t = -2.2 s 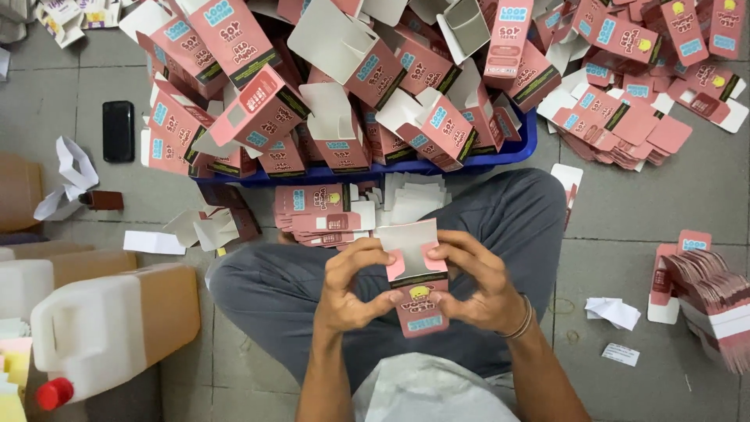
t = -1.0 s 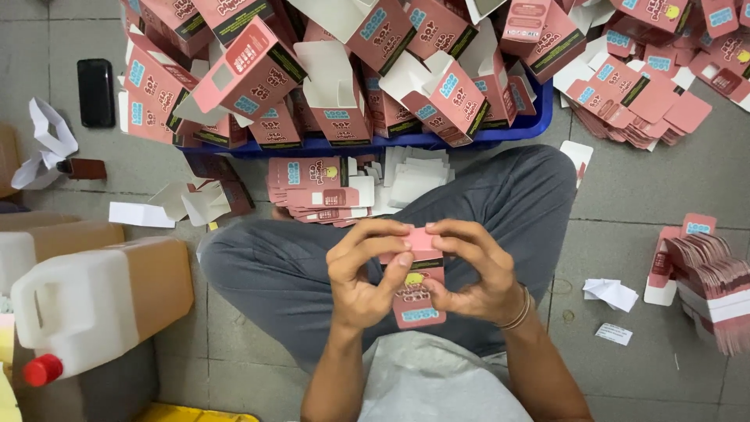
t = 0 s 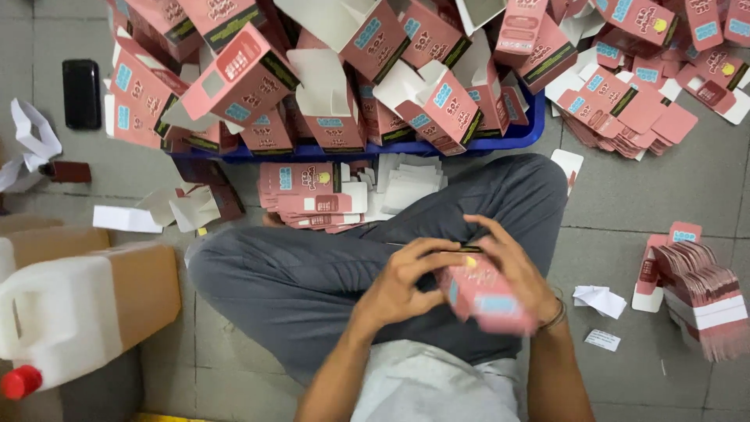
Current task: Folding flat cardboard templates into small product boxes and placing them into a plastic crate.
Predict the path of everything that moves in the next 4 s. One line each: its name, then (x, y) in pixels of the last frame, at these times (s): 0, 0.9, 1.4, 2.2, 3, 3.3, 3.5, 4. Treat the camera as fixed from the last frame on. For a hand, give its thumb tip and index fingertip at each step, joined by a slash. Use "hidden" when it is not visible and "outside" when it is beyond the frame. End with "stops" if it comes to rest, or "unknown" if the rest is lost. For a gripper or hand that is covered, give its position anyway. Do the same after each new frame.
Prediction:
pink cardboard product box: (480, 290) (522, 242) (520, 240) (517, 238) (525, 238) (525, 238) (525, 238) (503, 237)
white cardboard insert: hidden (408, 191) (409, 182) (405, 177) (447, 244) (442, 256) (430, 250) (400, 240)
left hand: (461, 295)/(466, 259) (389, 205)/(386, 197) (406, 199)/(389, 183) (398, 188)/(389, 191) (434, 265)/(414, 216) (434, 278)/(421, 239) (425, 269)/(410, 236) (387, 248)/(385, 199)
right hand: (489, 263)/(468, 251) (533, 228)/(592, 216) (539, 229)/(586, 222) (522, 237)/(562, 230) (429, 264)/(448, 219) (428, 264)/(443, 238) (434, 279)/(480, 219) (476, 251)/(526, 230)

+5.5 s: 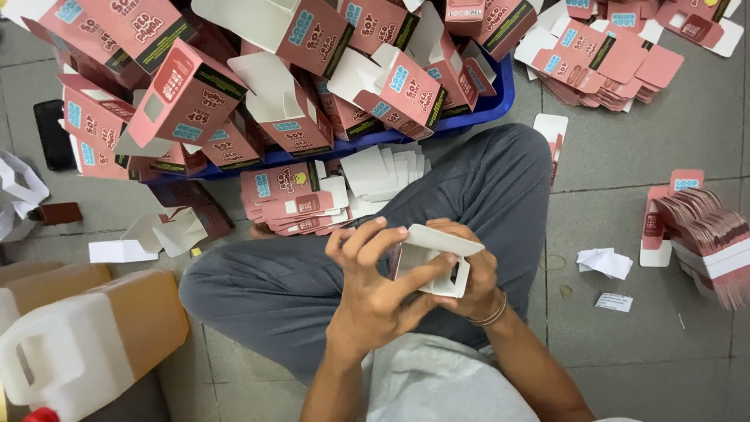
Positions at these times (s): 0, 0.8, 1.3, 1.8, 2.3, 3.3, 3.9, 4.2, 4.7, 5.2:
pink cardboard product box: (434, 260) (427, 249) (427, 253) (433, 252) (442, 252) (409, 182) outside hidden hidden hidden
left hand: (452, 294)/(449, 264) (446, 290)/(443, 255) (453, 299)/(428, 264) (482, 294)/(438, 230) (449, 289)/(439, 240) (404, 234)/(381, 185) outside (615, 30)/outside (444, 257)/(449, 214) (302, 196)/(294, 173)
right hand: (424, 303)/(435, 239) (417, 294)/(434, 225) (414, 294)/(443, 224) (464, 306)/(449, 227) (454, 297)/(461, 228) (526, 203)/(557, 160) (509, 188)/(518, 176) (517, 184)/(523, 181) (515, 185)/(518, 182) (519, 177)/(513, 185)

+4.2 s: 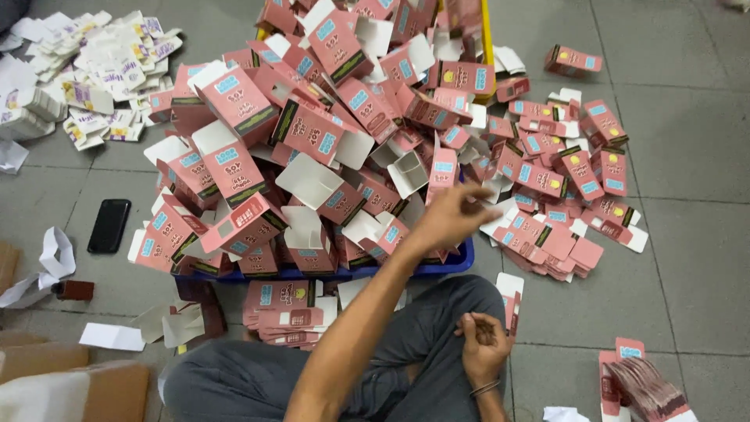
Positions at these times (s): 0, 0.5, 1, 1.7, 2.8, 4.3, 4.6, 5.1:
pink cardboard product box: (284, 301) (284, 301) (284, 301) (282, 308) (359, 357) (350, 359) (349, 365) (354, 369)
left hand: (497, 218)/(493, 195) (391, 343)/(398, 312) (290, 311)/(288, 290) (284, 342)/(280, 295) (352, 379)/(340, 335) (346, 334)/(346, 329) (348, 331)/(349, 326) (354, 343)/(357, 334)
right hand: (466, 318)/(471, 317) (464, 318)/(466, 316) (467, 312)/(462, 318) (446, 319)/(450, 312) (366, 371)/(369, 330) (358, 367)/(364, 330) (360, 370)/(367, 334) (365, 370)/(371, 340)

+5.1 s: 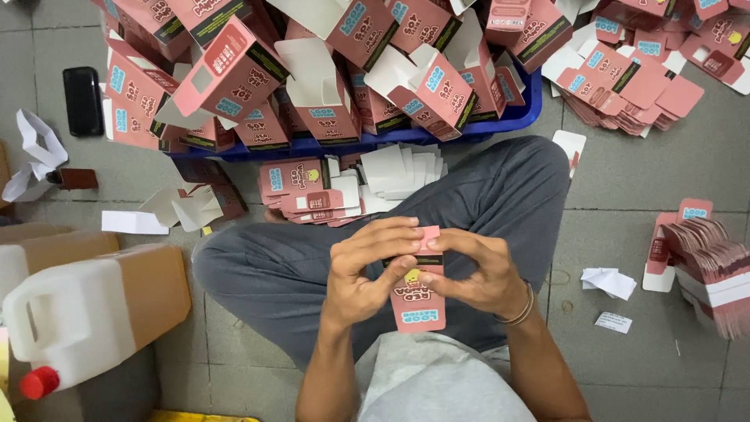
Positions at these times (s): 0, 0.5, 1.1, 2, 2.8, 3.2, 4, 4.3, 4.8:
pink cardboard product box: (417, 284) (432, 287) (463, 247) (520, 232) (509, 237) (497, 242) (435, 237) stops
white cardboard insert: hidden hidden (380, 179) (380, 179) (376, 179) (386, 177) (424, 232) (431, 236) (435, 239)
left hand: (419, 258)/(422, 247) (423, 262)/(430, 244) (453, 283)/(441, 236) (353, 218)/(346, 171) (377, 199)/(370, 168) (389, 201)/(375, 164) (439, 265)/(423, 217) (459, 268)/(452, 224) (457, 263)/(451, 229)
right hand: (424, 275)/(431, 245) (437, 270)/(444, 242) (529, 269)/(494, 208) (520, 237)/(558, 209) (491, 262)/(521, 219) (466, 265)/(506, 230) (416, 262)/(449, 229) (422, 266)/(447, 223) (422, 258)/(450, 221)

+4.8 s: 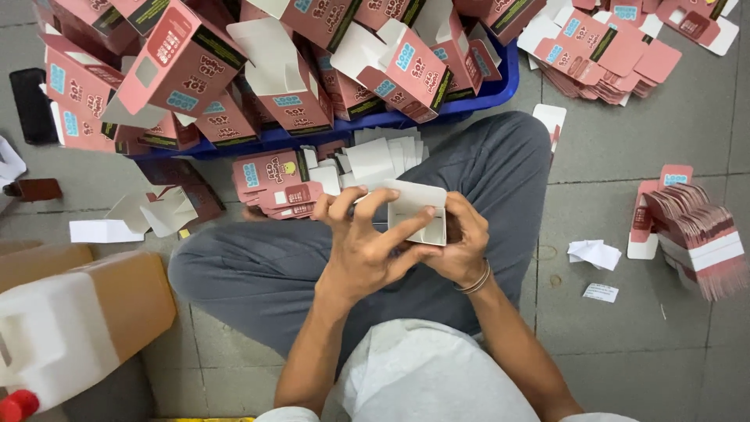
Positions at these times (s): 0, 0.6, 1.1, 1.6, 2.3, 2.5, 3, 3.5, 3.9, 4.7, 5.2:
pink cardboard product box: (417, 216) (410, 220) (373, 183) outside hidden hidden hidden hidden hidden hidden hidden
pink cardboard product box: (273, 178) (273, 178) (273, 178) (273, 178) (273, 178) (273, 178) (279, 174) (318, 175) (371, 194) (396, 278) (385, 275)
left hand: (439, 247)/(430, 212) (405, 260)/(367, 189) (350, 223)/(324, 162) outside (30, 79)/outside (141, 179)/(136, 185) (298, 175)/(292, 147) (338, 207)/(307, 152) (389, 222)/(335, 185) (364, 257)/(372, 239) (377, 250)/(365, 244)
right hand: (403, 243)/(430, 201) (393, 259)/(445, 190) (500, 182)/(499, 180) (485, 169)/(480, 179) (506, 159)/(487, 168) (512, 160)/(496, 177) (471, 184)/(485, 167) (423, 204)/(436, 183) (365, 234)/(389, 202) (405, 269)/(410, 226) (398, 264)/(414, 219)

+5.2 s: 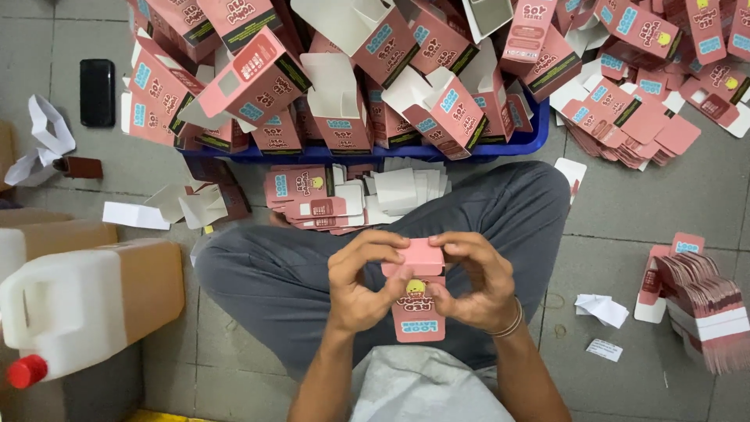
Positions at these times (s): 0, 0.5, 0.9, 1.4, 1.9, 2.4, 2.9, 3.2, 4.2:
pink cardboard product box: (416, 293) (415, 292) (432, 302) (446, 289) (463, 246) (518, 238) (484, 243) (440, 248) (437, 250)
white cardboard insert: (395, 188) (395, 188) (395, 188) (395, 188) (395, 188) (399, 194) (399, 199) (409, 234) (448, 247)
left hand: (415, 268)/(403, 261) (410, 262)/(412, 258) (423, 265)/(430, 254) (415, 325)/(421, 229) (447, 276)/(437, 236) (391, 217)/(396, 177) (400, 220)/(387, 188) (421, 275)/(399, 210) (455, 286)/(448, 234)
right hand: (427, 286)/(448, 247) (424, 286)/(436, 253) (438, 271)/(447, 251) (453, 235)/(458, 202) (462, 278)/(477, 235) (527, 242)/(559, 217) (485, 263)/(515, 224) (442, 282)/(473, 227) (435, 277)/(457, 244)

